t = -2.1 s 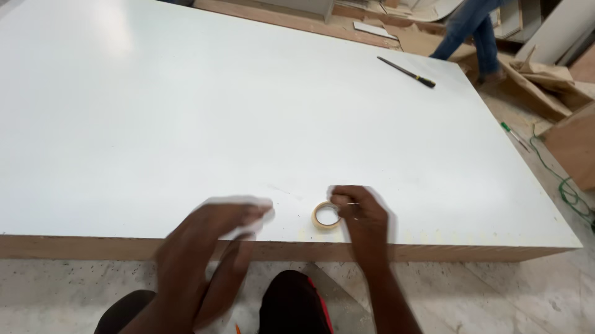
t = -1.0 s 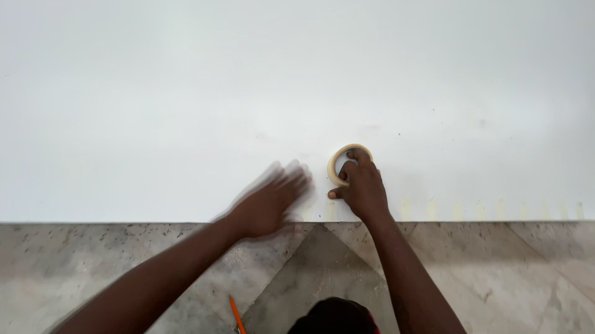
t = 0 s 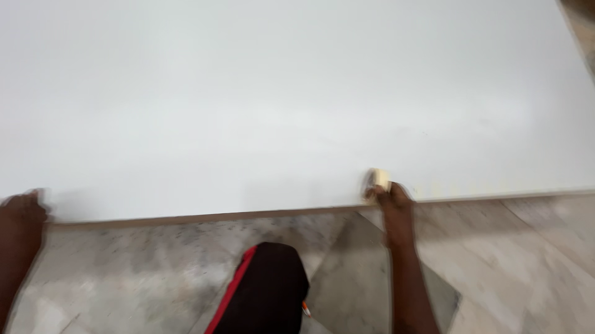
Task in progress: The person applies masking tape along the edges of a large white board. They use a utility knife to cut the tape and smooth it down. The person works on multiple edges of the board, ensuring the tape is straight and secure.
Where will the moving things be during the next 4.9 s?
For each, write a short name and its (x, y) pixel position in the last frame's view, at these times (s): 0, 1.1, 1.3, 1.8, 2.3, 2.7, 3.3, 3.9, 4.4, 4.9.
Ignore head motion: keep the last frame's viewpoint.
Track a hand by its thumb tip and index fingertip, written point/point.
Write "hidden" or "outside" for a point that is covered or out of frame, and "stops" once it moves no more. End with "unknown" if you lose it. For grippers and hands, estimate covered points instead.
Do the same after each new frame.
roll of cream masking tape: (377, 185) (360, 224) (356, 225) (354, 224) (350, 224) (348, 226) (345, 223) (337, 235) (333, 236) (331, 231)
right hand: (374, 186)/(373, 185) (353, 237)/(356, 230) (351, 239)/(352, 234) (351, 239)/(352, 235) (350, 244)/(351, 238) (348, 241)/(349, 237) (354, 216)/(349, 223) (344, 216)/(340, 214) (338, 218)/(332, 218) (337, 213)/(329, 214)

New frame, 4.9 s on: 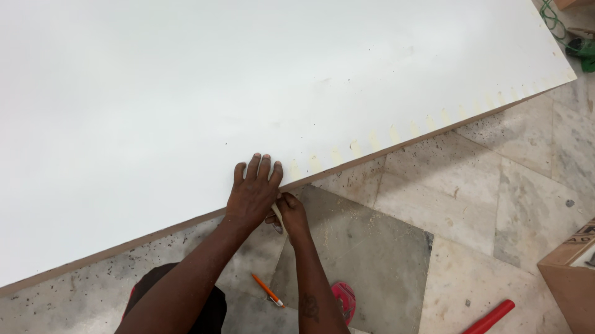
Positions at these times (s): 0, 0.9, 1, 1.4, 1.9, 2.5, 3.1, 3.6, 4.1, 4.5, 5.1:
roll of cream masking tape: (278, 216) (262, 224) (261, 225) (251, 217) (250, 218) (252, 222) (234, 235) (233, 235) (229, 227) stops
left hand: (272, 191)/(275, 164) (260, 208)/(257, 196) (262, 208)/(257, 199) (254, 184)/(242, 187) (251, 182)/(242, 174) (252, 200)/(250, 161) (241, 207)/(250, 162) (236, 210)/(224, 209) (224, 190)/(217, 193) (223, 193)/(210, 185) (232, 206)/(214, 172)
right hand: (278, 196)/(270, 199) (260, 211)/(255, 203) (259, 211)/(254, 204) (255, 200)/(259, 197) (252, 200)/(254, 200) (253, 202)/(246, 204) (246, 214)/(239, 208) (222, 230)/(235, 193) (228, 214)/(237, 210) (228, 211)/(233, 210) (233, 210)/(230, 209)

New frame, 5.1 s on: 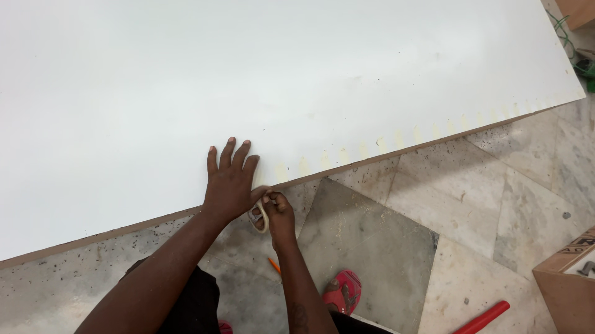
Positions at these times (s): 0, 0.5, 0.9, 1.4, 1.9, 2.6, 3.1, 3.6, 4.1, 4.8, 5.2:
roll of cream masking tape: (259, 215) (248, 222) (266, 215) (263, 225) (242, 234) (236, 241) (233, 229) (228, 232) (200, 253) (210, 234) (208, 231)
left hand: (265, 191)/(252, 158) (261, 192)/(256, 161) (253, 196)/(252, 155) (265, 208)/(257, 199) (239, 187)/(234, 190) (231, 179)/(227, 176) (239, 192)/(230, 158) (240, 203)/(238, 166) (211, 221)/(203, 200) (206, 200)/(199, 202) (201, 190)/(195, 193)
right hand: (264, 195)/(260, 195) (263, 202)/(255, 198) (268, 205)/(272, 194) (262, 224)/(266, 195) (245, 219)/(248, 207) (238, 209)/(236, 218) (238, 202)/(233, 208) (236, 207)/(230, 208) (195, 241)/(199, 221) (206, 223)/(222, 206) (204, 215)/(214, 206)

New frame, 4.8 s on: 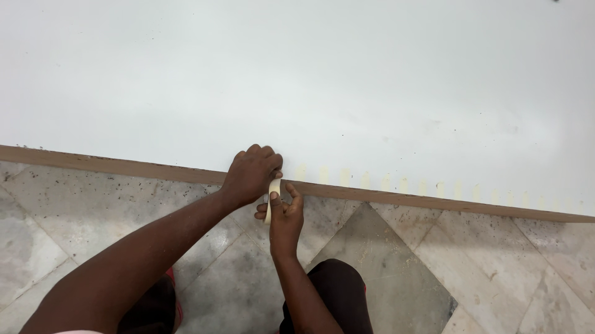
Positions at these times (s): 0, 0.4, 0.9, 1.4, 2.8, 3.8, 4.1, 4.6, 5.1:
roll of cream masking tape: (271, 204) (269, 201) (267, 201) (259, 205) (239, 206) (234, 200) (234, 202) (236, 205) (217, 215)
left hand: (280, 173)/(273, 173) (279, 163)/(272, 164) (281, 165)/(275, 156) (273, 183)/(280, 153) (246, 172)/(237, 173) (254, 157)/(246, 122) (246, 180)/(251, 139) (246, 180)/(253, 145) (222, 189)/(216, 174)
right hand: (274, 192)/(286, 184) (273, 185)/(280, 182) (273, 183)/(279, 182) (274, 188)/(265, 190) (237, 199)/(256, 184) (246, 182)/(246, 182) (249, 179)/(246, 180) (249, 190)/(244, 185) (216, 208)/(223, 191)

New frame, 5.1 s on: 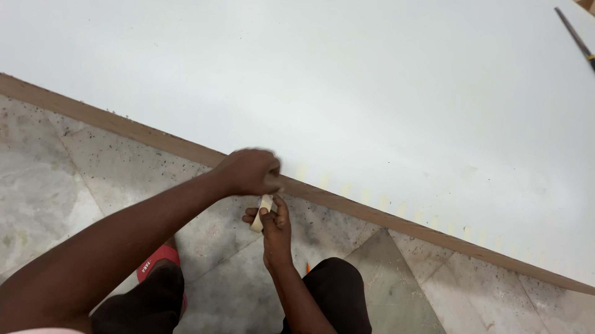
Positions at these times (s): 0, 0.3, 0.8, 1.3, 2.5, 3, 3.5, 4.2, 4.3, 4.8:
roll of cream masking tape: (261, 214) (264, 212) (254, 214) (255, 210) (255, 200) (248, 201) (243, 208) (242, 202) (241, 201) (234, 200)
left hand: (275, 192)/(270, 176) (272, 194)/(265, 191) (278, 164)/(274, 162) (282, 161)/(277, 159) (273, 178)/(282, 143) (270, 169)/(283, 145) (246, 187)/(238, 175) (251, 173)/(244, 172) (250, 174)/(245, 167) (256, 147)/(252, 146)
right hand: (264, 208)/(269, 193) (266, 203)/(280, 182) (267, 196)/(266, 191) (269, 191)/(267, 193) (271, 183)/(271, 180) (262, 183)/(257, 186) (247, 201)/(257, 185) (249, 187)/(259, 181) (250, 182)/(256, 180) (244, 177)/(240, 181)

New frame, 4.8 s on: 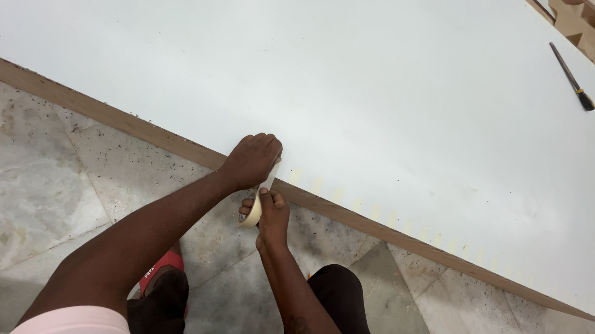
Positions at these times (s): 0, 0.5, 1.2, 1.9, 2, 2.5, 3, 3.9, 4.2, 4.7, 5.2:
roll of cream masking tape: (250, 209) (248, 207) (244, 203) (238, 200) (238, 205) (231, 211) (233, 203) (229, 193) (231, 194) (225, 192) (226, 190)
left hand: (276, 158)/(272, 157) (275, 156)/(273, 154) (270, 183)/(281, 145) (264, 174)/(280, 152) (264, 172)/(281, 152) (249, 184)/(242, 171) (247, 172)/(239, 171) (255, 149)/(253, 147) (256, 152)/(258, 126) (249, 178)/(266, 136) (245, 173)/(265, 135)
right hand: (263, 187)/(257, 190) (261, 185)/(255, 192) (262, 186)/(255, 185) (258, 187)/(255, 184) (257, 187)/(253, 186) (232, 204)/(247, 185) (237, 191)/(255, 178) (243, 173)/(243, 174) stops

